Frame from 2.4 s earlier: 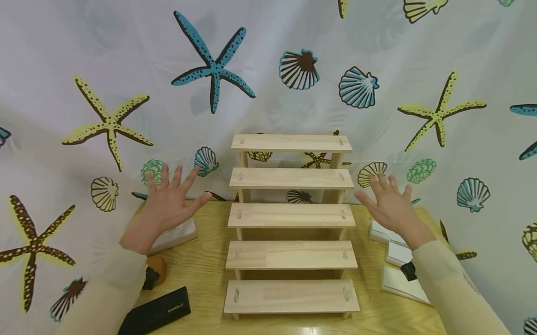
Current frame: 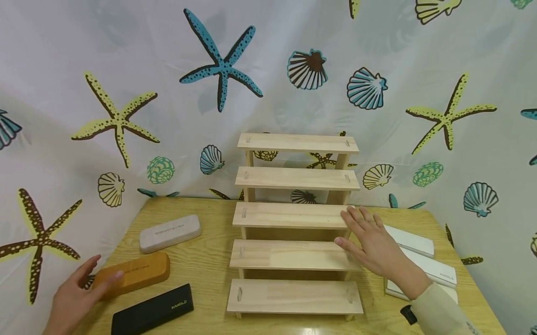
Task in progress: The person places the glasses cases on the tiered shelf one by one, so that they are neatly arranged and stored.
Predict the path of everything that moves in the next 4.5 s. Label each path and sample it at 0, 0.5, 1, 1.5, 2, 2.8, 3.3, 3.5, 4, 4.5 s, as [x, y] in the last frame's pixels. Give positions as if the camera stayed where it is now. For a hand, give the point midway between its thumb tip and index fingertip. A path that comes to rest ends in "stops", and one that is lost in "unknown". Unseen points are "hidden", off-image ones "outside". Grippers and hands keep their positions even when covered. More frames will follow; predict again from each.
orange glasses case: [132, 275] [132, 275] [131, 275] [130, 275] [130, 272] [133, 236] [150, 205] [163, 192] [201, 166] [239, 152]
left hand: [110, 251] [115, 257] [116, 262] [117, 266] [116, 264] [118, 233] [131, 204] [145, 193] [180, 170] [216, 157]

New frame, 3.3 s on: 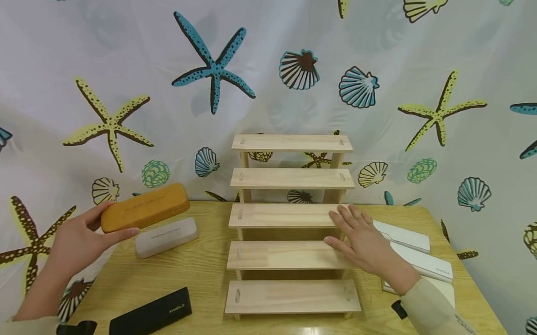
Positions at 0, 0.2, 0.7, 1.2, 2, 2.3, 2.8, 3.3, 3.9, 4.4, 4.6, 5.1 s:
orange glasses case: [145, 208] [158, 195] [195, 169] [233, 153] [279, 141] [294, 139] [315, 134] [320, 136] stops
left hand: [126, 209] [139, 197] [174, 173] [210, 159] [252, 147] [267, 144] [285, 140] [290, 142] [291, 141] [289, 138] [288, 136] [288, 132]

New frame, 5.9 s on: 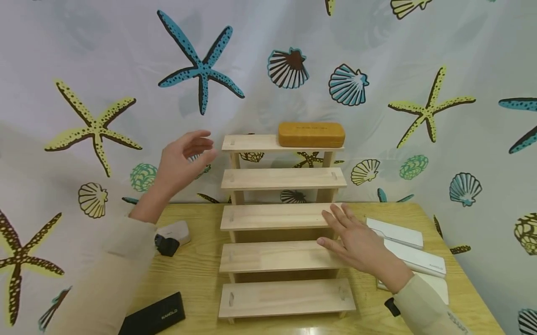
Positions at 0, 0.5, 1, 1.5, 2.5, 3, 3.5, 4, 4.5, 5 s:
black glasses case: [151, 315] [151, 315] [151, 315] [151, 315] [151, 315] [136, 318] [125, 321] [128, 279] [140, 229] [166, 190]
left hand: [208, 145] [180, 195] [159, 236] [147, 274] [118, 302] unknown

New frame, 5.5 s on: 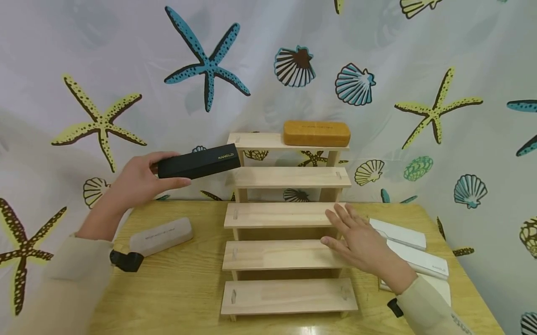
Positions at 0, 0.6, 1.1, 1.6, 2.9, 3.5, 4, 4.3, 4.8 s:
black glasses case: [198, 163] [224, 147] [234, 139] [243, 137] [254, 136] stops
left hand: [181, 168] [205, 152] [213, 145] [223, 143] [229, 136] [195, 149] [174, 186] [158, 208] [145, 228]

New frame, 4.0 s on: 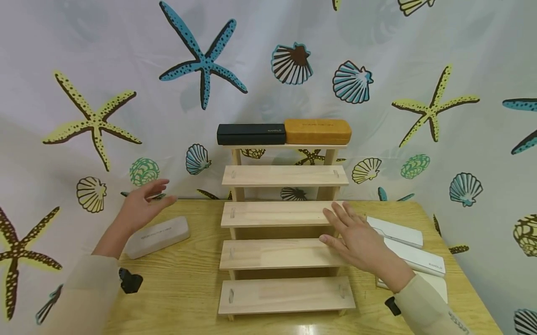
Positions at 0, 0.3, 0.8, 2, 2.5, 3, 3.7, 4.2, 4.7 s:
pale gray rounded glasses case: [157, 237] [157, 237] [157, 237] [157, 236] [156, 236] [153, 220] [161, 191] [186, 177] [212, 170]
left hand: [170, 186] [153, 207] [141, 228] [141, 233] [143, 235] [135, 219] [138, 193] [161, 180] [186, 174]

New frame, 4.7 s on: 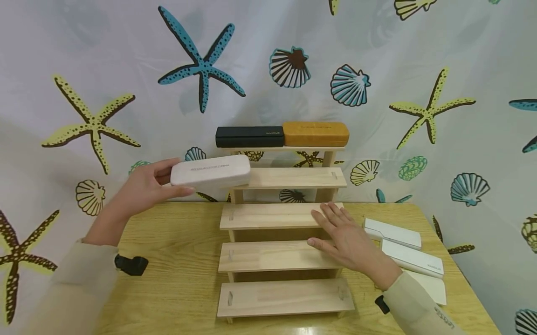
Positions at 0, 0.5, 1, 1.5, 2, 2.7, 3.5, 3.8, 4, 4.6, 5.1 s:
pale gray rounded glasses case: [211, 172] [232, 173] [242, 172] [249, 173] stops
left hand: [185, 176] [205, 174] [213, 172] [221, 173] [223, 171] [224, 170] [211, 177] [222, 201] [237, 214] [255, 219] [254, 220]

